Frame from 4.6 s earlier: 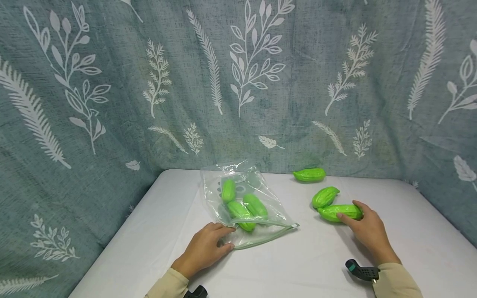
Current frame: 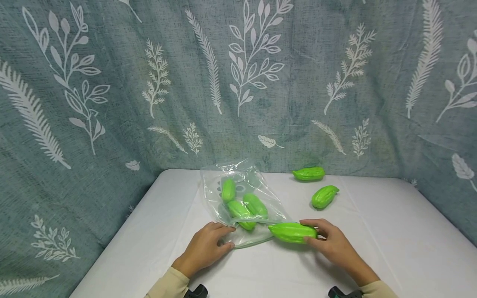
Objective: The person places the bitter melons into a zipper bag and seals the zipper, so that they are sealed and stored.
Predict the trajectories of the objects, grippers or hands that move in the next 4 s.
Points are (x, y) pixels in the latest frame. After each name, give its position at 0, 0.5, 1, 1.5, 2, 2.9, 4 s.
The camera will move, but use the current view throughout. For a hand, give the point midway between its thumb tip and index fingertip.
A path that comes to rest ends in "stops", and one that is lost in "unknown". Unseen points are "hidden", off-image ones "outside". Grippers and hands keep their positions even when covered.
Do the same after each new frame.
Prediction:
green bitter melon: (293, 233) (287, 237) (283, 237) (281, 237) (279, 236) (274, 236) (271, 236)
right hand: (304, 226) (297, 233) (294, 231) (291, 235) (287, 238) (283, 237) (287, 242)

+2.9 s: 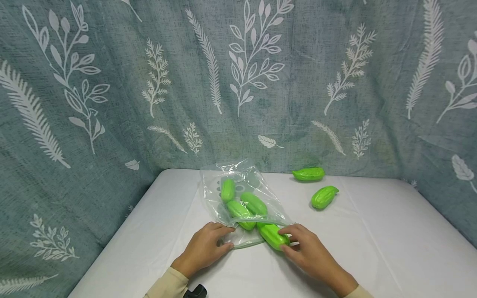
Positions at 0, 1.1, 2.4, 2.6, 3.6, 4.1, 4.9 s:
green bitter melon: (274, 236) (271, 236) (267, 229) (266, 227) (266, 224) (266, 222) (263, 217)
right hand: (282, 237) (287, 242) (280, 248) (279, 248) (279, 249) (279, 249) (273, 247)

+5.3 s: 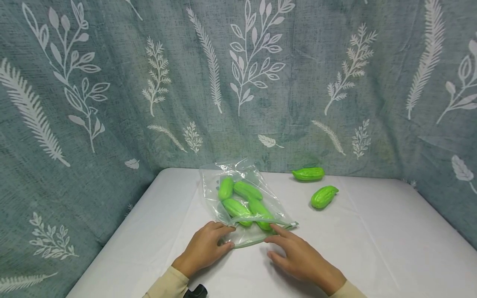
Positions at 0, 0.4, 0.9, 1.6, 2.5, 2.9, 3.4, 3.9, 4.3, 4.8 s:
right hand: (271, 244) (270, 243) (279, 234) (294, 225) (323, 203) (326, 196) (325, 192) stops

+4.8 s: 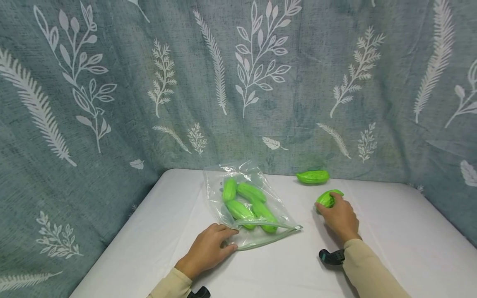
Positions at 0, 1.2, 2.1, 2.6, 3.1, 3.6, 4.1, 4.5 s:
green bitter melon: (329, 200) (329, 204) (325, 205) (323, 206) (320, 208) (313, 214) (304, 220) (300, 223)
right hand: (327, 197) (333, 202) (330, 203) (329, 204) (326, 206) (320, 210) (312, 219) (308, 223)

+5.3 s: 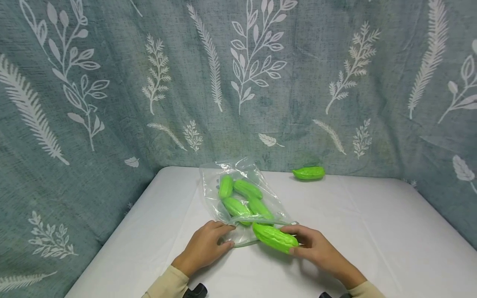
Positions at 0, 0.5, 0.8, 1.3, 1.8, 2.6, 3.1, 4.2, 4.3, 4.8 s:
green bitter melon: (276, 238) (272, 238) (270, 237) (268, 234) (268, 233) (263, 231) (262, 231) (248, 216) (247, 216) (245, 212)
right hand: (288, 236) (280, 236) (278, 236) (281, 233) (284, 234) (278, 235) (278, 239) (257, 238) stops

